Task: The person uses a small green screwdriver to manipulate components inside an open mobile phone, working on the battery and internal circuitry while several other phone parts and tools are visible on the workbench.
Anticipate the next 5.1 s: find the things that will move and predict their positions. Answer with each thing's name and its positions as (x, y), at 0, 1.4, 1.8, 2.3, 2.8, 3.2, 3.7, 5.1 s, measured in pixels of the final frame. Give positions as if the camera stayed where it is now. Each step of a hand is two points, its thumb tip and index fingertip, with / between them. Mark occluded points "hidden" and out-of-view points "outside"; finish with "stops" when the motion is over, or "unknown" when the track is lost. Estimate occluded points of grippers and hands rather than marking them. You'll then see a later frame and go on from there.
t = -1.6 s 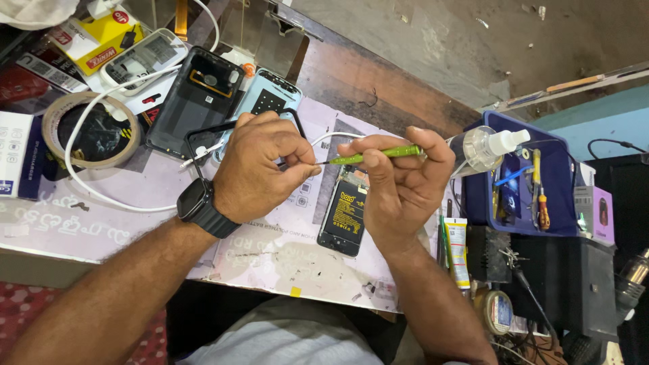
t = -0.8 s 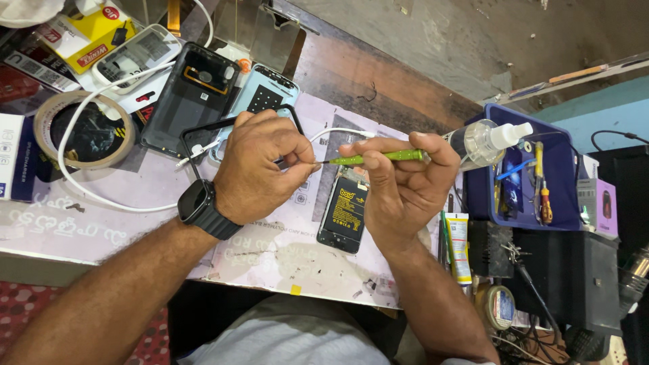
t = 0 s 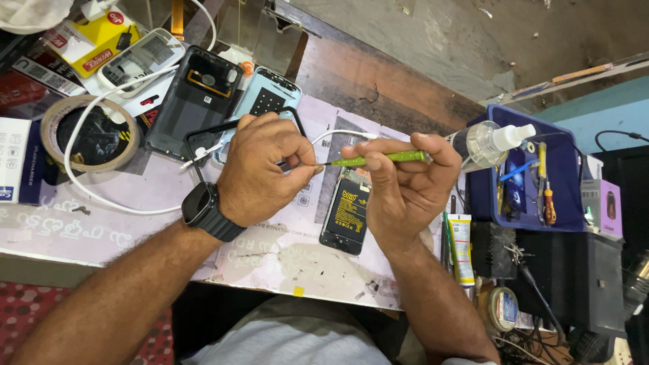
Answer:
small green screwdriver: (377, 159) (404, 261) (388, 259) (385, 257) (382, 255) (367, 255) (363, 254) (358, 255)
left hand: (316, 166)/(303, 171) (319, 245)/(333, 231) (317, 247)/(335, 227) (318, 246)/(331, 229) stops
right hand: (377, 157)/(415, 141) (402, 257)/(436, 247) (380, 262)/(409, 251) (378, 258)/(407, 244) (374, 257)/(403, 242) (353, 262)/(371, 245) (367, 249)/(364, 243) (360, 263)/(360, 242)

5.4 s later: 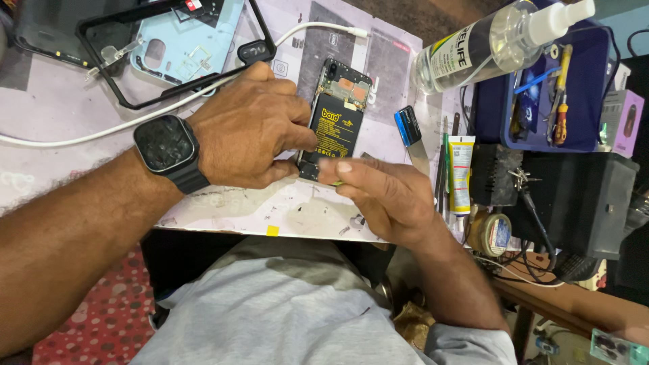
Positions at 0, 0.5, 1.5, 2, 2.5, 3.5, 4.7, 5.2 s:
small green screwdriver: (341, 184) (348, 184) hidden hidden hidden hidden (327, 72) (315, 31)
left hand: (290, 176)/(306, 154) (290, 179)/(307, 155) (288, 165)/(306, 142) (286, 161)/(297, 140) (290, 164)/(301, 146) (284, 170)/(297, 148) unknown
right hand: (339, 189)/(342, 163) (340, 188)/(349, 166) (359, 194)/(321, 180) (344, 178)/(340, 177) (343, 183)/(337, 183) (336, 187)/(335, 171) (323, 80)/(332, 13) (307, 36)/outside

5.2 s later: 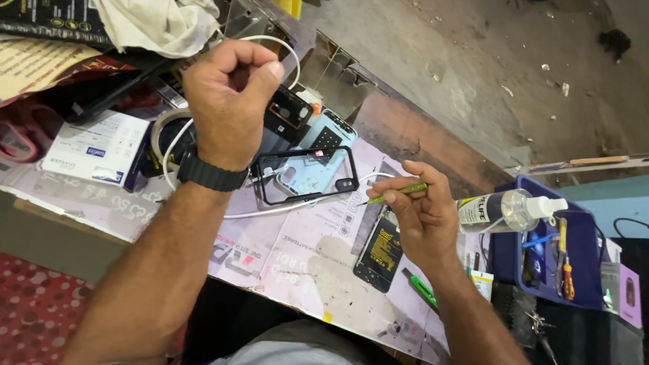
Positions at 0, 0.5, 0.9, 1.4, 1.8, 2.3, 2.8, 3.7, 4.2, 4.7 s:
small green screwdriver: (398, 194) (388, 187) (408, 194) (402, 193) (407, 191) (405, 191) (406, 192) (346, 172) (337, 171) (349, 171)
left hand: (276, 65)/(274, 66) (275, 61)/(273, 64) (279, 71)/(275, 74) (284, 76)/(280, 79) (284, 75)/(280, 78) (282, 76)/(279, 79) (284, 80)/(280, 82) (290, 80)/(287, 85) (288, 79)/(287, 85) (297, 89)/(296, 89)
right hand: (391, 195)/(405, 167) (383, 188)/(400, 159) (404, 193)/(422, 166) (399, 192)/(418, 164) (401, 192)/(421, 163) (401, 192)/(419, 164) (401, 192)/(419, 163) (342, 171)/(355, 142) (331, 169)/(344, 142) (347, 169)/(361, 140)

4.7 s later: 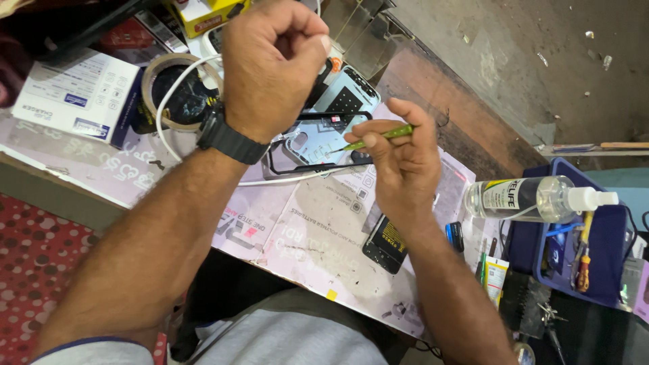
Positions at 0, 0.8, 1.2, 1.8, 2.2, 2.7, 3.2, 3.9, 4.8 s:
small green screwdriver: (373, 140) (436, 149) (443, 153) (529, 217) (501, 239) (485, 240) (476, 240) (472, 236) (468, 235)
left hand: (322, 35)/(321, 36) (366, 167)/(359, 155) (376, 165)/(373, 161) (385, 175)/(381, 174) (403, 217)/(398, 217) (397, 218)/(396, 213) (399, 222)/(401, 213) (405, 224)/(400, 219) (407, 222)/(401, 218)
right hand: (370, 138)/(390, 105) (437, 143)/(469, 115) (445, 149)/(473, 125) (535, 215)/(576, 192) (506, 240)/(541, 225) (483, 239)/(517, 224) (476, 241)/(511, 226) (473, 238)/(508, 222) (467, 236)/(503, 221)

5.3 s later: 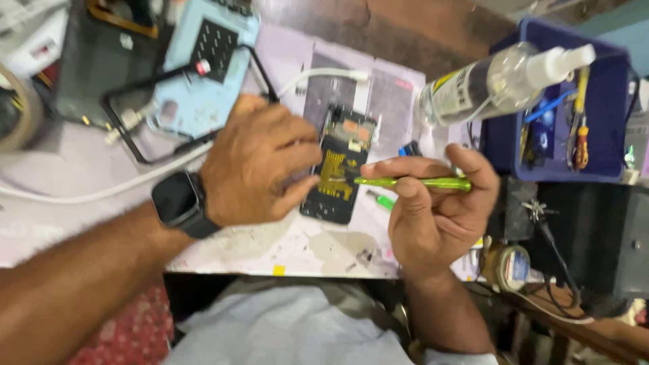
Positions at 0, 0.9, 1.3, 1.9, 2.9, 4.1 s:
small green screwdriver: (406, 182) (366, 233) (364, 232) (358, 231) hidden (333, 223)
left hand: (311, 181)/(314, 162) (306, 197)/(311, 181) (306, 199)/(311, 182) (307, 201)/(311, 182) (295, 205)/(305, 185) (290, 192)/(308, 185)
right hand: (409, 184)/(454, 152) (360, 230)/(377, 211) (356, 232)/(374, 211) (352, 230)/(368, 209) (336, 235)/(332, 218) (334, 237)/(336, 207)

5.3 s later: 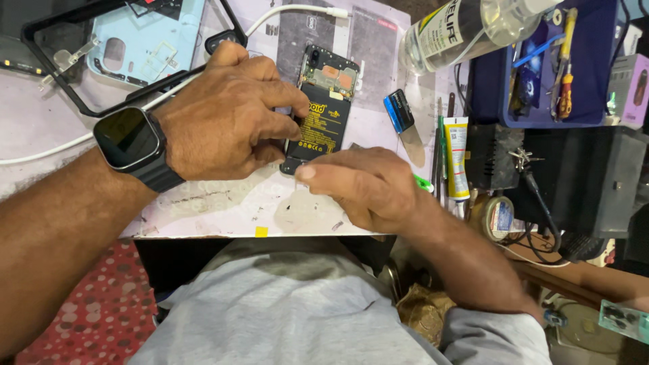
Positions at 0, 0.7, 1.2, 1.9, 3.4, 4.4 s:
small green screwdriver: hidden hidden hidden (326, 176) outside (156, 32)
left hand: (275, 156)/(290, 141) (275, 159)/(291, 145) (273, 156)/(289, 143) (274, 161)/(293, 144) outside (69, 100)/outside
right hand: (322, 178)/(304, 166) (331, 178)/(325, 172) (327, 182)/(330, 170) (323, 176)/(324, 153) outside (147, 57)/(125, 31)

